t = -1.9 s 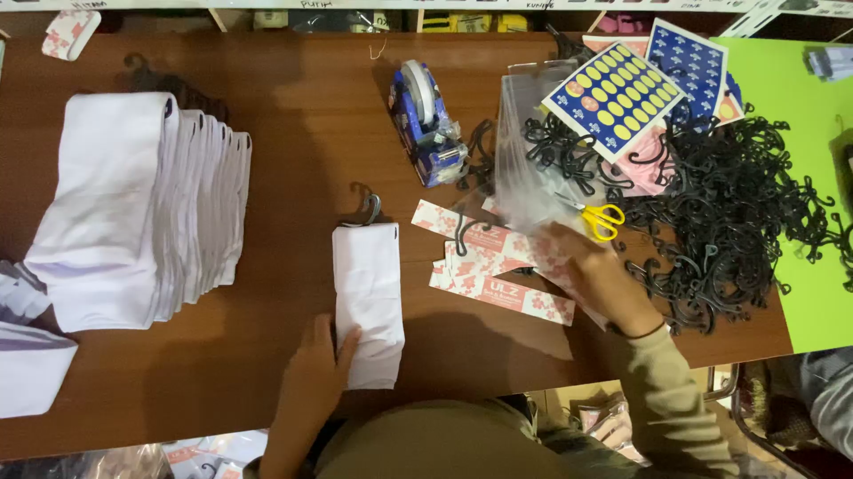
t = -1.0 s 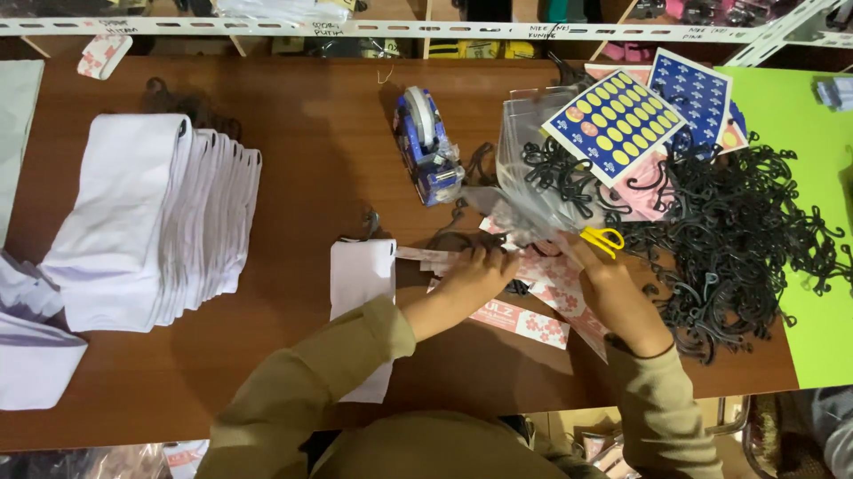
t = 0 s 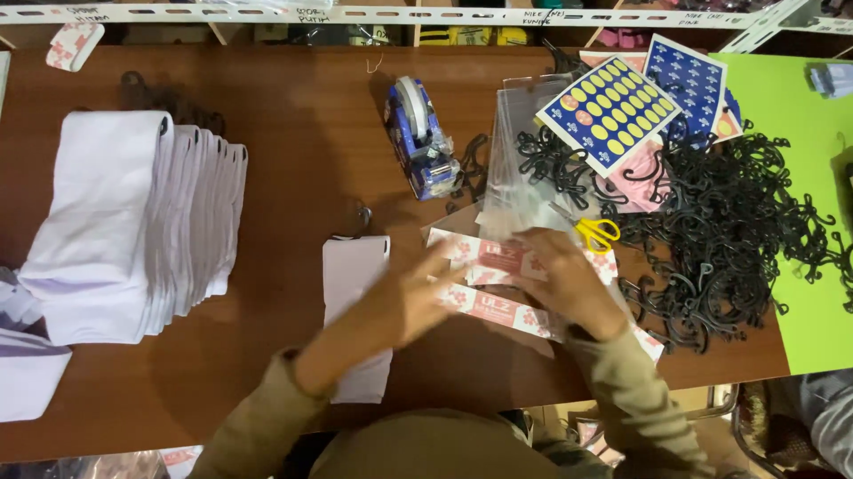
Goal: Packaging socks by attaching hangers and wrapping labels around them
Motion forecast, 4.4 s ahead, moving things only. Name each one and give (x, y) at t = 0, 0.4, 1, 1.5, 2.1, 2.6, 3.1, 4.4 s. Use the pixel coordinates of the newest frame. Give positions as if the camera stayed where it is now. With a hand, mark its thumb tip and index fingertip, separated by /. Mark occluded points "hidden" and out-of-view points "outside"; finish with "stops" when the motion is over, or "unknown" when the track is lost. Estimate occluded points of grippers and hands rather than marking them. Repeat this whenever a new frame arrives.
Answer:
white sock pair with black hanger: (355, 299) (363, 331) (357, 323) (357, 323) (357, 323) (357, 323) (355, 328) (353, 338)
pink floral paper label: (493, 257) (482, 262) (427, 301) (353, 311) (372, 336) (369, 282) (373, 290) (383, 326)
left hand: (449, 307)/(468, 270) (412, 320)/(388, 255) (424, 347)/(407, 264) (389, 314)/(394, 298) (365, 340)/(365, 340) (340, 288)/(347, 287) (354, 291)/(350, 271) (377, 341)/(373, 331)
right hand: (504, 285)/(509, 237) (496, 269)/(495, 252) (468, 293)/(462, 285) (395, 314)/(389, 305) (429, 356)/(420, 337) (410, 282)/(406, 272) (407, 290)/(412, 265) (428, 157)/(426, 158)

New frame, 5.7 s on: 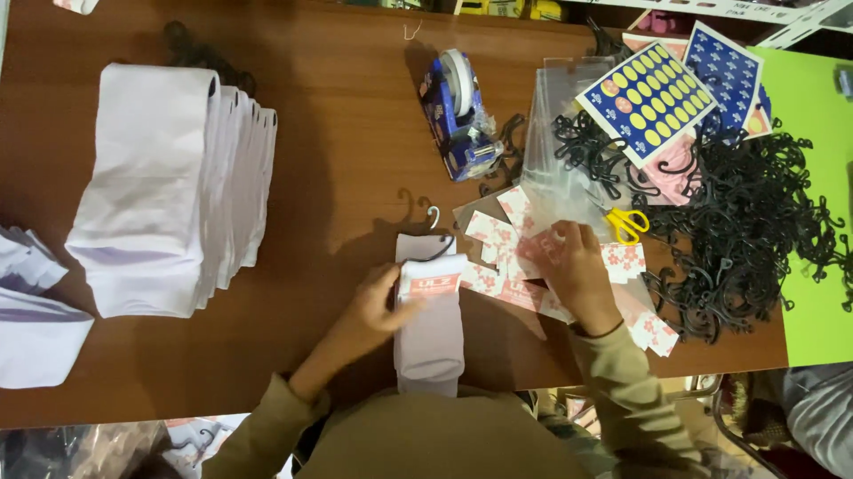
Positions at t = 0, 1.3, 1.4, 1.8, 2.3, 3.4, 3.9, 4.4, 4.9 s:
white sock pair with black hanger: (429, 323) (353, 123) stops
white sock pair with black hanger: (424, 247) (424, 247) (426, 303) (426, 307) (427, 330) (426, 334) (425, 330) (357, 113) (360, 110)
pink floral paper label: (432, 285) (341, 79) (341, 79) (341, 79) (341, 79) (341, 79) (341, 79) hidden hidden
pink floral paper label: (544, 250) (425, 264) (424, 263) (429, 266) (430, 299) (432, 302) (423, 294) (358, 59) (357, 60)
left hand: (423, 303)/(412, 287) (390, 271)/(391, 267) (400, 261)/(389, 259) (406, 272)/(395, 240) (399, 302)/(421, 296) (428, 317)/(412, 314) (406, 302)/(388, 287) (134, 289)/(53, 213) (178, 283)/(139, 225)
right hand: (533, 251)/(553, 229) (463, 271)/(457, 253) (451, 270)/(454, 258) (449, 270)/(458, 241) (455, 292)/(435, 292) (456, 242)/(447, 247) (453, 305)/(440, 288) (274, 96)/(285, 64) (144, 125)/(201, 120)

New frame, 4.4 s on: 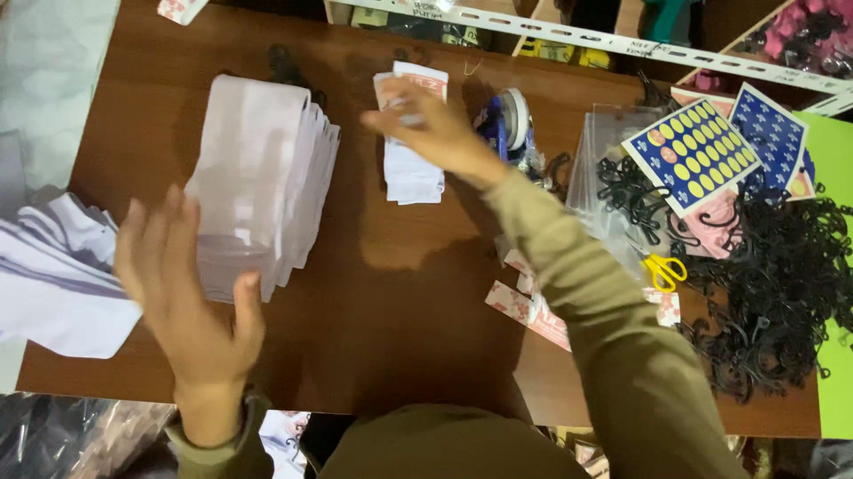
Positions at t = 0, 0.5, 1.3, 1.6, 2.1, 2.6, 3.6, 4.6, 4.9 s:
white sock pair with black hanger: (247, 184) (239, 191) (495, 339) (509, 334) (535, 340) stops
pink floral paper label: hidden hidden hidden (576, 284) (588, 292) (514, 296) (528, 302) (519, 300) (497, 311)
left hand: (246, 276)/(188, 201) (266, 275)/(237, 219) (468, 372)/(437, 306) (488, 361)/(444, 308) (482, 368)/(511, 381) (534, 313)/(535, 283) (545, 329)/(524, 318) (535, 336)/(520, 318) (508, 335)/(502, 330)
right hand: (370, 118)/(375, 90) (255, 131)/(298, 131) (518, 297)/(530, 228) (600, 294)/(593, 273) (610, 295)/(608, 289) (563, 306)/(556, 296) (555, 338)/(535, 314) (559, 333)/(535, 332) (577, 305)/(576, 340)

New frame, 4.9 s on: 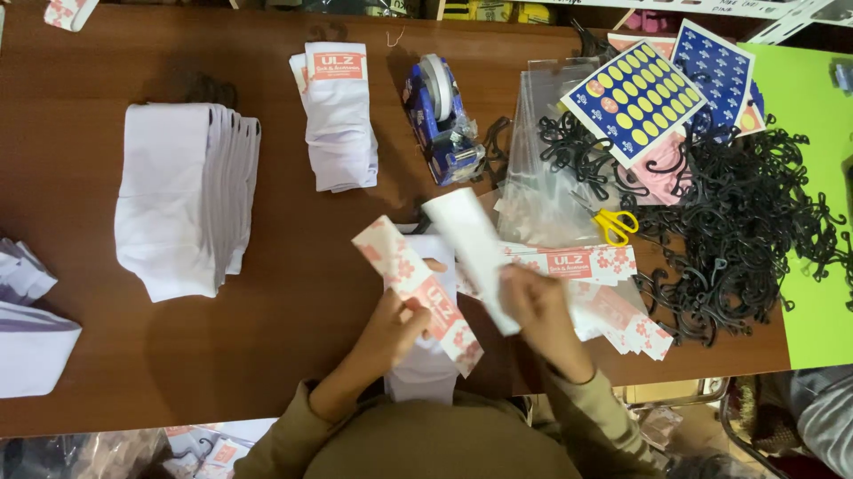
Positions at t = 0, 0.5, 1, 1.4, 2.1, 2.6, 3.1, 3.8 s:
white sock pair with black hanger: (422, 326) (422, 326) (422, 326) (414, 312) (411, 344) (411, 344) (421, 352) (390, 239)
pink floral paper label: (421, 293) (423, 287) (421, 268) (424, 276) (425, 321) (426, 320) (433, 325) (386, 183)
pink floral paper label: (476, 259) (530, 235) (530, 235) (530, 235) (530, 235) (530, 235) (530, 235) (527, 214)
left hand: (434, 316)/(429, 311) (376, 284)/(373, 304) (384, 264)/(377, 260) (396, 274)/(386, 241) (416, 340)/(403, 330) (418, 337)/(399, 339) (423, 340)/(403, 338) (364, 171)/(339, 169)
right hand: (502, 275)/(505, 311) (478, 296)/(466, 276) (452, 273)/(453, 262) (449, 279)/(455, 248) (480, 152)/(477, 140) (462, 175)/(461, 168) (434, 322)/(439, 295) (542, 222)/(542, 227)

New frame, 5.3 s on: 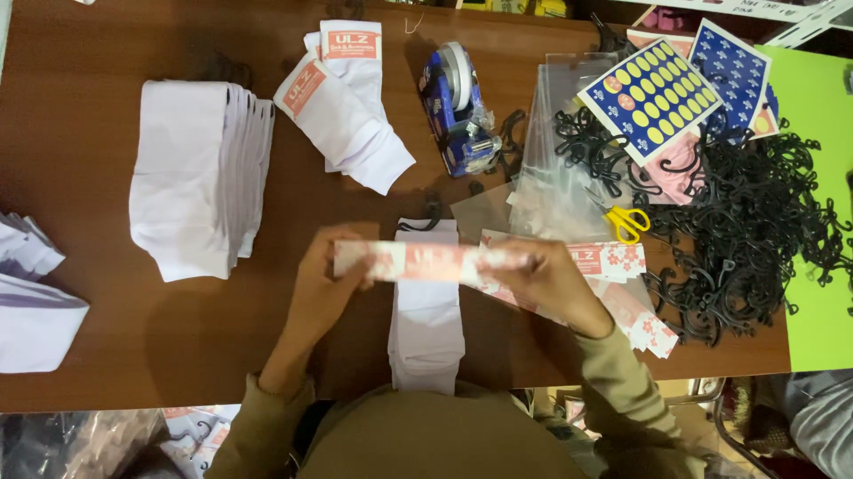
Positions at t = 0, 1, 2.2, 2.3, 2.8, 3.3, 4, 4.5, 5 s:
white sock pair with black hanger: (428, 306) (432, 327) (428, 340) (428, 338) (430, 320) (383, 132) (378, 103) stops
pink floral paper label: (432, 262) (433, 285) (430, 313) (431, 311) (432, 284) (370, 87) (368, 50) stops
clear bag of floral labels: (621, 306) (621, 306) (621, 306) (621, 306) (621, 306) (606, 287) (601, 275) (612, 295) (618, 295)
left hand: (370, 258)/(360, 240) (400, 291)/(409, 280) (427, 331)/(413, 325) (429, 330)/(417, 323) (393, 287)/(391, 288) (383, 122)/(320, 55) (456, 216)/(444, 146) (458, 243)/(442, 192) (345, 272)/(342, 187)
right hand: (485, 280)/(480, 260) (454, 297)/(457, 290) (485, 196)/(476, 198) (454, 252)/(442, 248) (545, 286)/(554, 241) (571, 259)/(568, 247) (563, 274)/(568, 249) (466, 298)/(459, 258) (608, 246)/(605, 240)

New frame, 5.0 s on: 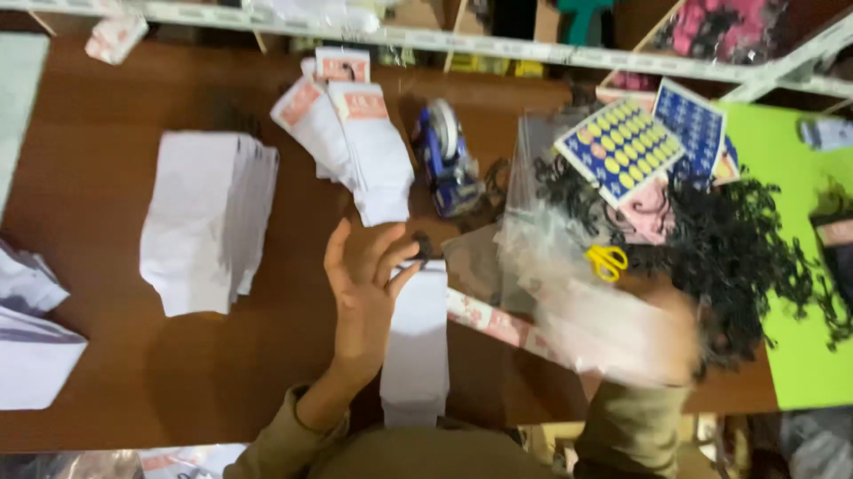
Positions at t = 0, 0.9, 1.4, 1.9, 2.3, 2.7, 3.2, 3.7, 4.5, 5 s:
pink floral paper label: hidden hidden hidden hidden (524, 297) (424, 317) (405, 351) (419, 276) (424, 297) (423, 329)
clear bag of floral labels: (600, 319) (547, 266) (556, 273) (573, 291) (572, 301) stops
left hand: (343, 291)/(343, 216) (367, 261)/(364, 226) (394, 283)/(391, 256) (415, 302)/(412, 275) (447, 342)/(442, 291) (444, 324)/(444, 292) (421, 352)/(414, 360) (367, 275)/(363, 258) (399, 298)/(395, 272) (390, 336)/(416, 331)
right hand: (589, 274)/(587, 269) (543, 232)/(549, 246) (555, 268)/(568, 247) (562, 272)/(570, 256) (535, 299)/(537, 295) (442, 319)/(437, 307) (521, 284)/(532, 268) (465, 293)/(463, 267) (438, 305)/(451, 282) (458, 333)/(443, 337)

